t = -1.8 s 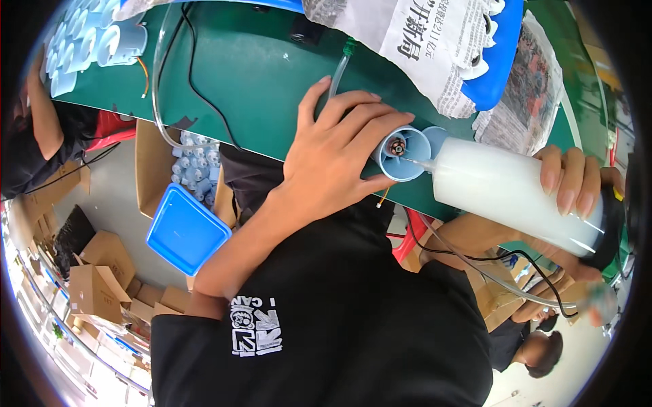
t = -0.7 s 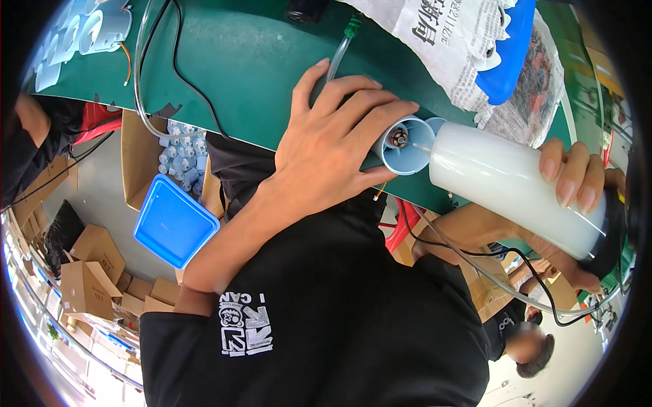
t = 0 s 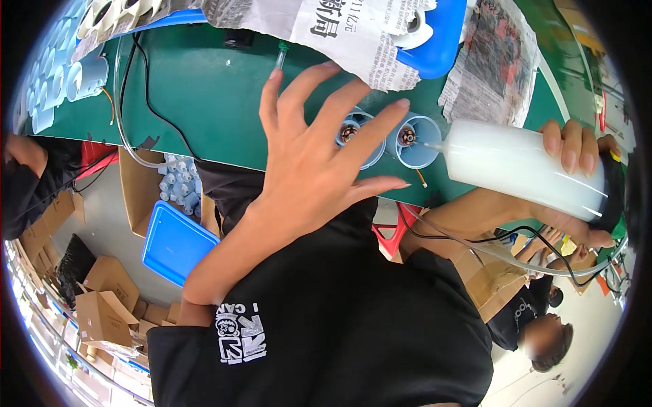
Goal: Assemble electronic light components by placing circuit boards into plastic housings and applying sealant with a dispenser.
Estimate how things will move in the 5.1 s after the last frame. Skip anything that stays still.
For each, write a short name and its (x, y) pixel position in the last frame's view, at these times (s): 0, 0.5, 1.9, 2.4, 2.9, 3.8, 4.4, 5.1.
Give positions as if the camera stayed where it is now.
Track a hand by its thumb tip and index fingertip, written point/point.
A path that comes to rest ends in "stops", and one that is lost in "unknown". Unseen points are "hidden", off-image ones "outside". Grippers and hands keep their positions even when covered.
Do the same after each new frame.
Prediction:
white sealant dispenser with green cap: (530, 171) (526, 166) (557, 199) (520, 173) (515, 186) stops
light blue plastic housing: (359, 140) (359, 140) (359, 140) (356, 143) (357, 135) (336, 151) (324, 149) (211, 91)
white plastic fan rotor: hidden hidden hidden outside outside (336, 151) (325, 154) (206, 90)
left hand: (388, 178)/(397, 117) (390, 168)/(404, 123) (360, 173)/(362, 93) (356, 172)/(346, 110) (355, 161)/(355, 102) (335, 173)/(340, 119) (325, 169)/(326, 115) (266, 170)/(261, 152)
right hand: (592, 265)/(613, 155) (590, 268)/(603, 144) (602, 250)/(600, 181) (511, 144)/(539, 155) outside (371, 153)/(381, 148) (356, 185)/(380, 196) outside

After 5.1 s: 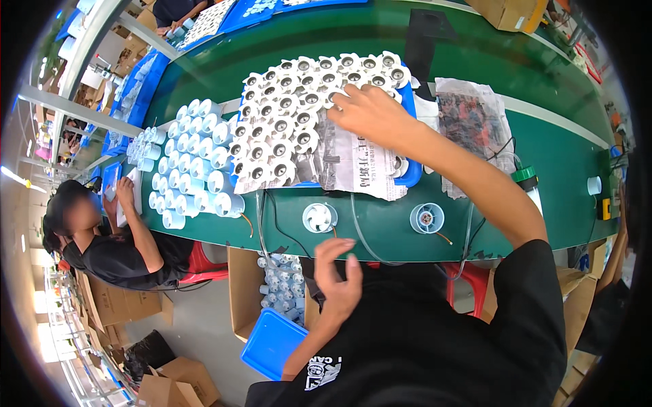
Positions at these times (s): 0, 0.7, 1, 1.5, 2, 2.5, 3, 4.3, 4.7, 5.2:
light blue plastic housing: (320, 218) (320, 218) (320, 218) (320, 218) (320, 218) (331, 209) (324, 206) (170, 209) hidden hidden
light blue plastic housing: (427, 218) (425, 220) (426, 222) (428, 224) (440, 223) hidden hidden (179, 212) hidden hidden
white plastic fan rotor: (319, 218) (319, 218) (319, 218) (319, 218) (319, 218) (329, 207) (322, 204) hidden hidden hidden
white plastic fan rotor: (335, 99) (426, 216) (428, 218) (429, 223) (438, 223) hidden hidden hidden hidden hidden
left hand: (354, 255)/(350, 244) (423, 241)/(415, 206) (420, 243)/(415, 208) (417, 241)/(417, 211) (425, 243)/(421, 206) (344, 226)/(337, 218) (340, 232)/(336, 216) (173, 216)/(171, 219) (162, 215)/(161, 215) (161, 214)/(161, 217)
right hand: (352, 116)/(345, 113) (438, 216)/(438, 218) (437, 217)/(443, 219) (445, 207)/(453, 223) (449, 219)/(446, 210) (371, 217)/(370, 211) (377, 211)/(374, 200) (393, 213)/(387, 211) (378, 227)/(374, 221) (534, 161)/(536, 153)

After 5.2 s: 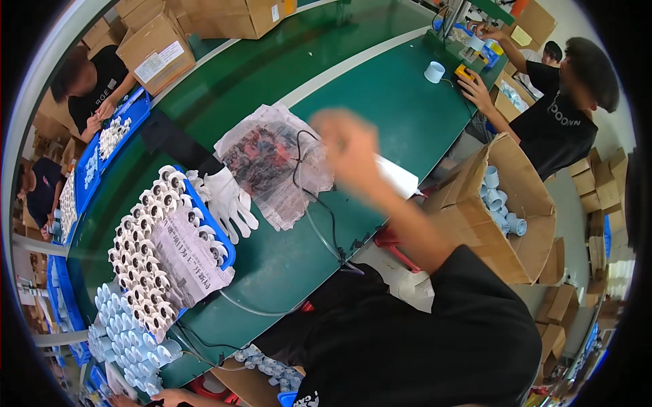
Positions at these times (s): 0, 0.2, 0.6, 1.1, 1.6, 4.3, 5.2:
white sealant dispenser with green cap: (395, 177) (395, 177) (395, 177) (395, 177) (395, 177) (282, 208) (302, 181)
light blue plastic housing: (435, 72) (438, 69) (441, 66) (422, 42) (295, 248) (299, 255) (297, 255)
left hand: (150, 388)/(153, 390) (180, 402)/(176, 398) (198, 360)/(195, 357) (216, 333)/(211, 331) (294, 285)/(250, 275) (295, 285)/(258, 268) (294, 285)/(258, 267)
right hand: (324, 135)/(320, 126) (402, 62)/(419, 56) (440, 66)/(446, 60) (413, 47)/(423, 55) (294, 266)/(287, 254) (256, 140)/(209, 190) (283, 90)/(224, 138)

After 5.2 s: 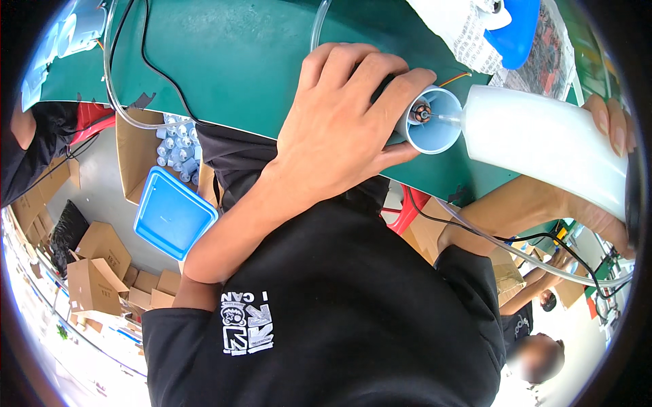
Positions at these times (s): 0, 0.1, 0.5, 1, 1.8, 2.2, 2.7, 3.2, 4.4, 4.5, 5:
white sealant dispenser with green cap: (550, 142) (551, 142) (563, 152) (551, 196) (525, 200) stops
light blue plastic housing: (431, 120) (432, 120) (432, 119) (424, 126) (429, 118) (425, 113) (417, 113) (416, 105) (425, 118) (425, 128) (190, 143)
white plastic fan rotor: hidden hidden hidden hidden outside outside (414, 112) (414, 100) (427, 113) (430, 118) hidden
left hand: (395, 140)/(431, 80) (396, 141)/(430, 80) (397, 138)/(432, 81) (396, 149)/(420, 85) (410, 141)/(428, 80) (408, 140)/(420, 79) (400, 135)/(419, 78) (406, 129)/(419, 71) (411, 145)/(435, 111) (409, 157)/(433, 124) (205, 144)/(181, 140)

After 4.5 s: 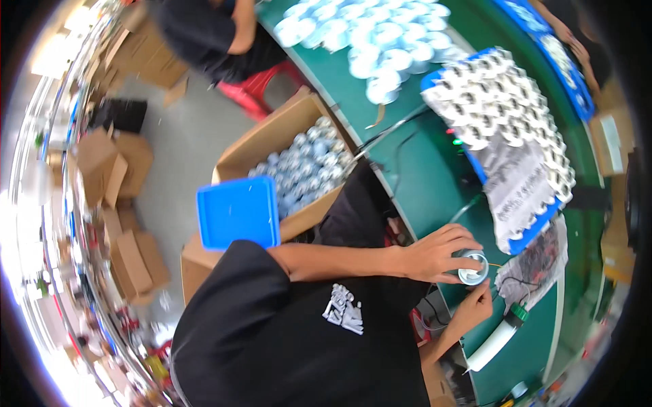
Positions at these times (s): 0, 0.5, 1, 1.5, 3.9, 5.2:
light blue plastic housing: (471, 268) (321, 194) (309, 183) (316, 157) hidden hidden
left hand: (454, 281)/(477, 264) (331, 203)/(315, 185) (320, 185)/(302, 181) (325, 160)/(309, 156) (322, 205)/(322, 197) (309, 203)/(314, 191)
right hand: (486, 278)/(471, 287) (476, 264)/(464, 280) (476, 271)/(466, 289) (477, 270)/(468, 289) (447, 256)/(444, 270) (494, 294)/(497, 298)

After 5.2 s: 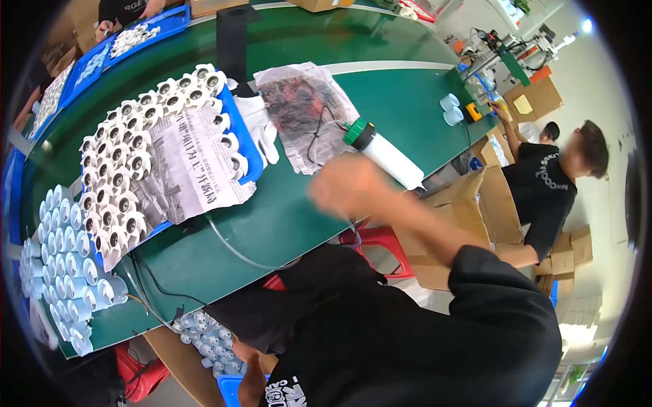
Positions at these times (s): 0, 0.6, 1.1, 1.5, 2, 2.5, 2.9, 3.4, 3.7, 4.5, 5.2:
white sealant dispenser with green cap: (385, 156) (385, 156) (385, 156) (385, 156) (385, 156) (377, 152) (383, 149) (321, 97) (318, 145) (315, 152) (316, 155)
light blue plastic housing: (453, 116) (467, 101) (405, 91) (277, 220) (277, 211) (264, 233) (271, 227) (273, 224) (281, 220) (289, 211) (288, 212)
light blue plastic housing: (449, 103) (462, 88) (395, 72) (273, 186) (295, 187) (282, 192) stops
left hand: (246, 339)/(234, 333) (239, 341)/(233, 340) (234, 354)/(221, 355) (299, 266)/(247, 247) (294, 226)/(253, 206) (284, 234)/(244, 218) (284, 233)/(249, 217) (284, 235)/(252, 216) (288, 231)/(255, 214) (291, 230)/(258, 211) (292, 229)/(259, 210)
right hand: (320, 185)/(327, 179) (459, 122)/(455, 113) (404, 78)/(402, 75) (279, 206)/(285, 191) (294, 192)/(288, 172) (352, 156)/(367, 120) (363, 147)/(376, 123) (402, 48)/(315, 27) (399, 98)/(304, 68) (408, 110)/(306, 80) (421, 132)/(314, 94)

